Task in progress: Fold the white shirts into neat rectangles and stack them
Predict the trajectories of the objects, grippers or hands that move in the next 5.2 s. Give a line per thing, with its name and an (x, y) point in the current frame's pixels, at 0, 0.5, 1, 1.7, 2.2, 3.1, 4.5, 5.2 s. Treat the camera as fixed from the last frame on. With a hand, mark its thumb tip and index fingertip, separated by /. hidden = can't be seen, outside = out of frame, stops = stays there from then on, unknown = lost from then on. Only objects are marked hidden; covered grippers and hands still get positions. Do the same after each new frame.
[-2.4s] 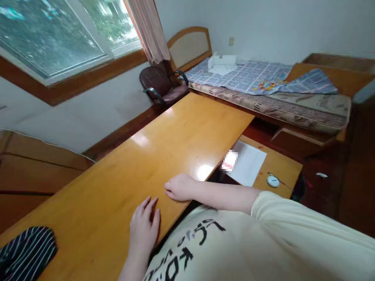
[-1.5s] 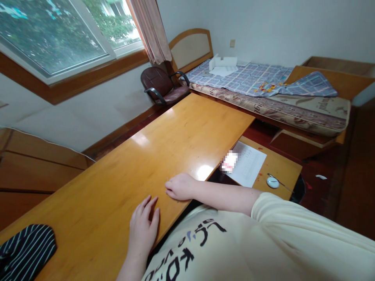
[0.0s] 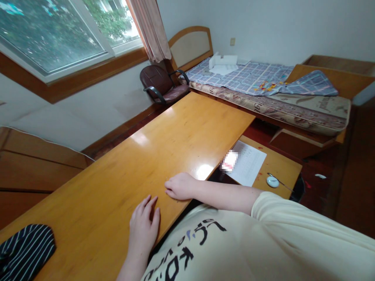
left hand: (157, 208)/(157, 198) (157, 208)/(156, 199) (157, 208)/(156, 199) (156, 209)/(156, 199) (157, 209)/(156, 198) (157, 209)/(155, 201) (156, 214)/(156, 201) (119, 204)/(113, 194)
right hand: (165, 192)/(169, 190) (165, 191)/(169, 190) (166, 192)/(170, 190) (165, 192)/(170, 190) (166, 192)/(170, 190) (165, 192)/(169, 190) (169, 190)/(172, 192) (141, 171)/(139, 162)

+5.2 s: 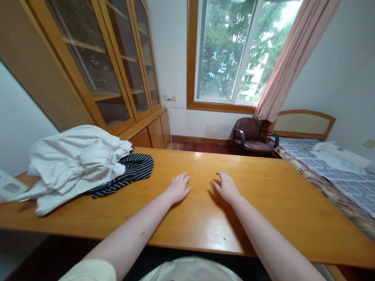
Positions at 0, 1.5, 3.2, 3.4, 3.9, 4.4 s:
white long-sleeved shirt: (76, 158) (76, 158) (78, 146) (81, 141) (137, 171) (143, 177)

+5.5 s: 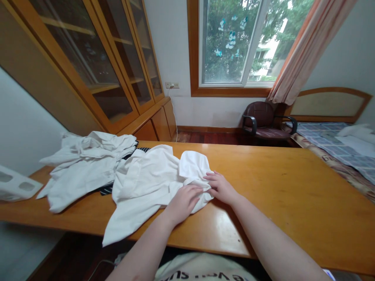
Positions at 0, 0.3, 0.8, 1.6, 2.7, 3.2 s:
white long-sleeved shirt: (155, 183) (169, 175) (180, 174) (194, 175) (204, 176) (207, 186)
left hand: (197, 198)/(204, 192) (170, 197)/(162, 183) (176, 200)/(180, 187) (168, 191)/(161, 177) (204, 216)/(214, 208) (184, 172)/(187, 171)
right hand: (207, 190)/(204, 188) (228, 170)/(226, 171) (239, 165)/(239, 164) (252, 172)/(250, 173) (211, 197)/(208, 198) (228, 192)/(228, 186)

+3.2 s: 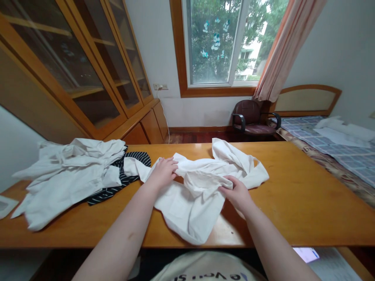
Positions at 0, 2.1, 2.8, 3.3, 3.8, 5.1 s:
white long-sleeved shirt: (199, 184) (218, 191) (197, 185) (193, 191) (194, 193) (203, 179)
left hand: (176, 173)/(179, 172) (210, 183)/(211, 178) (172, 157)/(176, 157) (168, 154)/(169, 157) (173, 168)/(170, 164) (194, 183)/(197, 176)
right hand: (219, 188)/(219, 182) (242, 156)/(233, 154) (227, 176)/(231, 182) (223, 175)/(220, 180) (202, 232)/(197, 227) (223, 179)/(223, 172)

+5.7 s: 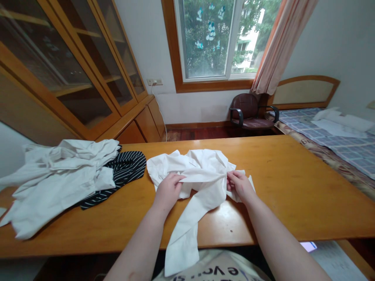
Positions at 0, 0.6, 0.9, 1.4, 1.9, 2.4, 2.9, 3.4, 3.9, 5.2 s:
white long-sleeved shirt: (200, 178) (200, 174) (196, 174) (194, 172) (195, 166) (206, 170) (209, 172) (208, 174) (208, 177) (206, 190)
left hand: (179, 184)/(187, 180) (154, 172)/(153, 168) (126, 177)/(123, 172) (187, 195)/(190, 181) (184, 177)/(188, 175) (176, 176)/(183, 175) (175, 179)/(181, 177) (179, 173)/(177, 172) (173, 165)/(175, 162) (193, 174)/(199, 167)
right hand: (227, 173)/(228, 180) (236, 170)/(237, 176) (243, 168)/(243, 171) (229, 182)/(227, 169) (223, 175)/(220, 174) (265, 159)/(270, 159) (286, 156)/(283, 152) (231, 170)/(236, 155) (236, 158)/(235, 156) (208, 173)/(209, 179)

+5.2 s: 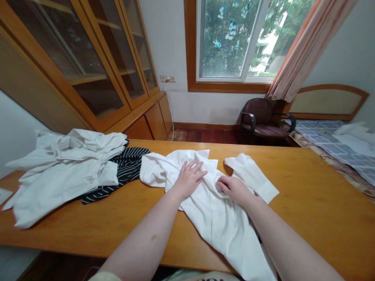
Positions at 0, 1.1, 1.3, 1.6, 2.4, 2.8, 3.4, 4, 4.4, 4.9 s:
left hand: (200, 181)/(207, 173) (199, 180)/(203, 182) (201, 179)/(203, 183) (201, 180)/(202, 183) (193, 174)/(199, 163) (189, 174)/(191, 175) (192, 175)/(194, 163) (187, 167)/(187, 160) (193, 172)/(191, 159) (197, 179)/(199, 173)
right hand: (218, 183)/(218, 188) (221, 182)/(218, 181) (221, 185)/(219, 183) (223, 177)/(222, 180) (220, 196)/(213, 195) (219, 194)/(216, 182) (230, 182)/(222, 181) (231, 178)/(225, 173) (241, 167)/(240, 166) (227, 176)/(227, 171)

